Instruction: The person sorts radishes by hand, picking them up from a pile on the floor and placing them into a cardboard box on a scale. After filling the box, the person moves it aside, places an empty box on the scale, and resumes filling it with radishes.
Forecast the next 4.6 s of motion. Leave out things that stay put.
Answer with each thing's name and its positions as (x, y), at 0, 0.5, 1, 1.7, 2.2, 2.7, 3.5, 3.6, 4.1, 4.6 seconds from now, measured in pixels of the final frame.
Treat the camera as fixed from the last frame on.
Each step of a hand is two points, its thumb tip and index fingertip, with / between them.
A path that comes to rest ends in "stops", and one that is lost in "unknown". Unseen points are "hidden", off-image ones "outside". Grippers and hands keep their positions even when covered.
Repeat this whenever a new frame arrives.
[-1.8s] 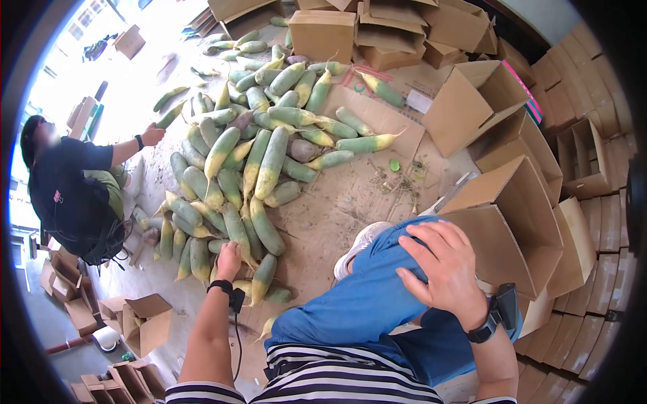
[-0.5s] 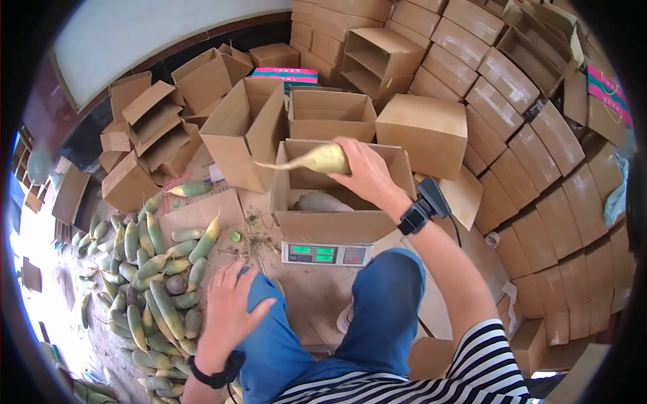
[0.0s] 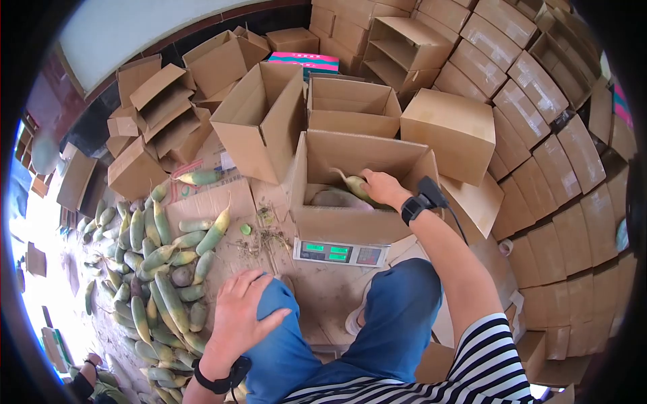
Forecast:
stubby green radish: hidden hidden (240, 374) (212, 306) (356, 161) (331, 183) hidden hidden hidden hidden
green radish with a yellow tip: (196, 351) (196, 351) (196, 351) (196, 351) (196, 351) (196, 351) (196, 351) (200, 347) (207, 342) (202, 341)
left hand: (286, 312)/(268, 278) (203, 294)/(205, 284) (255, 382)/(242, 385) (229, 346)/(203, 308) (305, 321)/(284, 278) (300, 322)/(279, 280) (220, 338)/(214, 340) (221, 349)/(215, 354) (221, 341)/(224, 348) (202, 350)/(215, 345)
right hand: (363, 187)/(368, 176) (268, 314)/(247, 290) (251, 333)/(234, 312) (249, 345)/(233, 300) (363, 188)/(381, 159) (362, 191)/(363, 183) (246, 334)/(224, 321) (243, 333)/(223, 321) (242, 331)/(227, 320) (249, 333)/(234, 321)

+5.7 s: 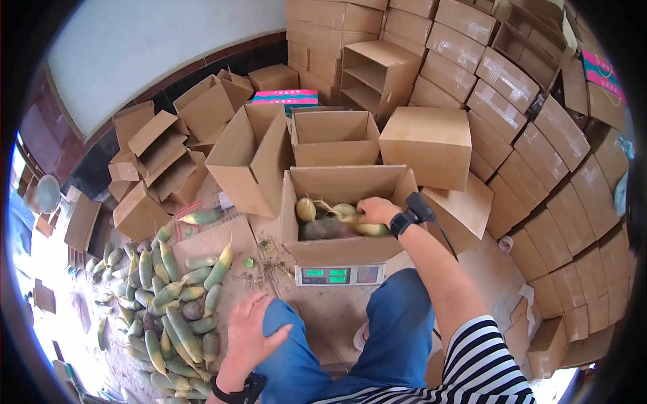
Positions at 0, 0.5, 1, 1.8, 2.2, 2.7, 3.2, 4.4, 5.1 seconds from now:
tapered green radish: hidden hidden (207, 388) (208, 371) (274, 268) (363, 202) stops
long thick green radish: (184, 331) (184, 331) (184, 331) (184, 331) (184, 331) (184, 331) (184, 331) (184, 329) (184, 312)
left hand: (289, 329)/(272, 300) (286, 331)/(268, 300) (220, 386)/(210, 391) (206, 384)/(215, 381) (228, 339)/(240, 323) (289, 337)/(271, 303) (297, 334)/(279, 303) (201, 346)/(193, 353) (189, 354)/(200, 341)
right hand: (359, 223)/(361, 210) (326, 258)/(318, 247) (334, 291)/(328, 282) (324, 290)/(318, 283) (243, 317)/(211, 308) (360, 200)/(363, 184) (286, 284)/(274, 268) (230, 334)/(217, 319) (223, 337)/(210, 306)

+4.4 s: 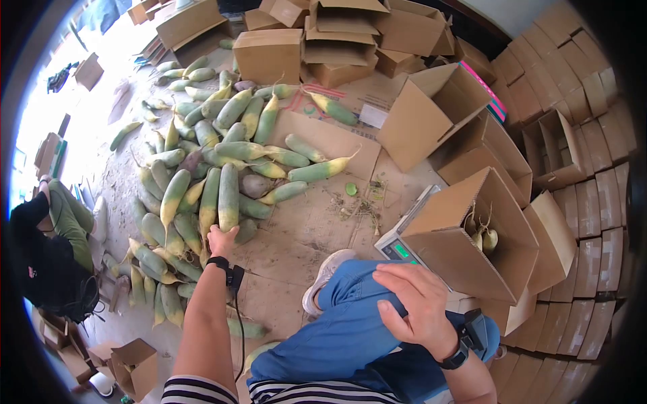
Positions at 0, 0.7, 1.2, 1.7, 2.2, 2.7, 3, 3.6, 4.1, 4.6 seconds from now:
long thick green radish: (228, 197) (315, 220) (561, 247) (485, 239) (511, 264) hidden hidden hidden hidden hidden
slender green and yellow radish: (216, 275) (216, 275) (216, 275) (216, 275) (216, 275) (216, 275) (216, 275) (222, 265) (255, 264) (508, 246)
left hand: (234, 229)/(216, 227) (284, 286)/(299, 266) (428, 353)/(448, 313) (423, 323)/(438, 296) (428, 322)/(443, 296) (339, 290)/(341, 272) (241, 312)/(235, 310) (242, 277)/(233, 283) (258, 284)/(263, 283) (460, 326)/(471, 276)
right hand: (381, 301)/(383, 276) (387, 308)/(406, 263) (537, 305)/(555, 262) (489, 262)/(499, 235) (529, 266)/(531, 248) (397, 329)/(396, 309) (388, 318)/(386, 299) (380, 311)/(373, 291) (380, 313)/(376, 294) (501, 314)/(514, 252)

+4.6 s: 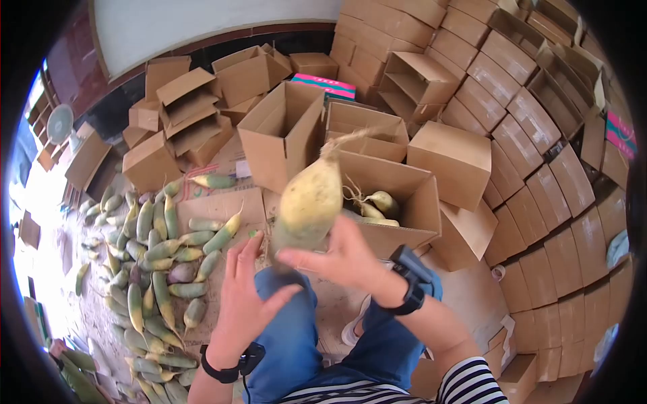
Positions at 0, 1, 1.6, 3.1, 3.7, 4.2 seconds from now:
slender green and yellow radish: (307, 205) (383, 211) stops
half-yellow green radish: hidden hidden hidden (237, 387) (220, 307) (346, 219)
left hand: (295, 287)/(263, 247) (306, 299)/(298, 272) (304, 301)/(294, 276) (239, 384)/(242, 381) (224, 338)/(206, 316) (322, 265)/(338, 219)
right hand: (283, 261)/(289, 209) (489, 179)/(501, 147) (376, 258)/(376, 244) (364, 239)/(361, 229) (334, 254)/(324, 237) (372, 234)/(375, 197)

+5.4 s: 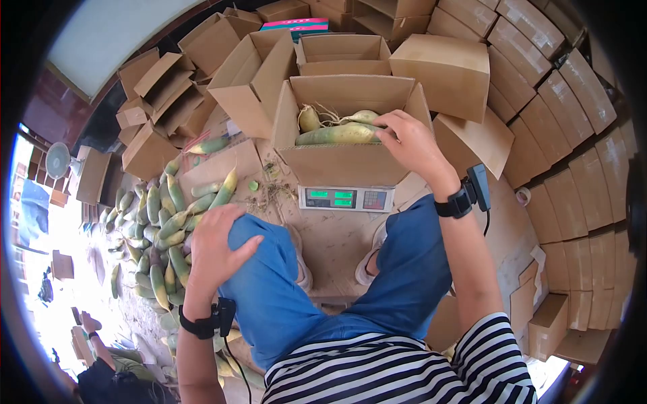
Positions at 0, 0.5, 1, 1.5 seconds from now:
right hand: (379, 133)/(377, 124) (376, 145)/(376, 138) (376, 146)/(377, 138) (382, 134)/(381, 123)

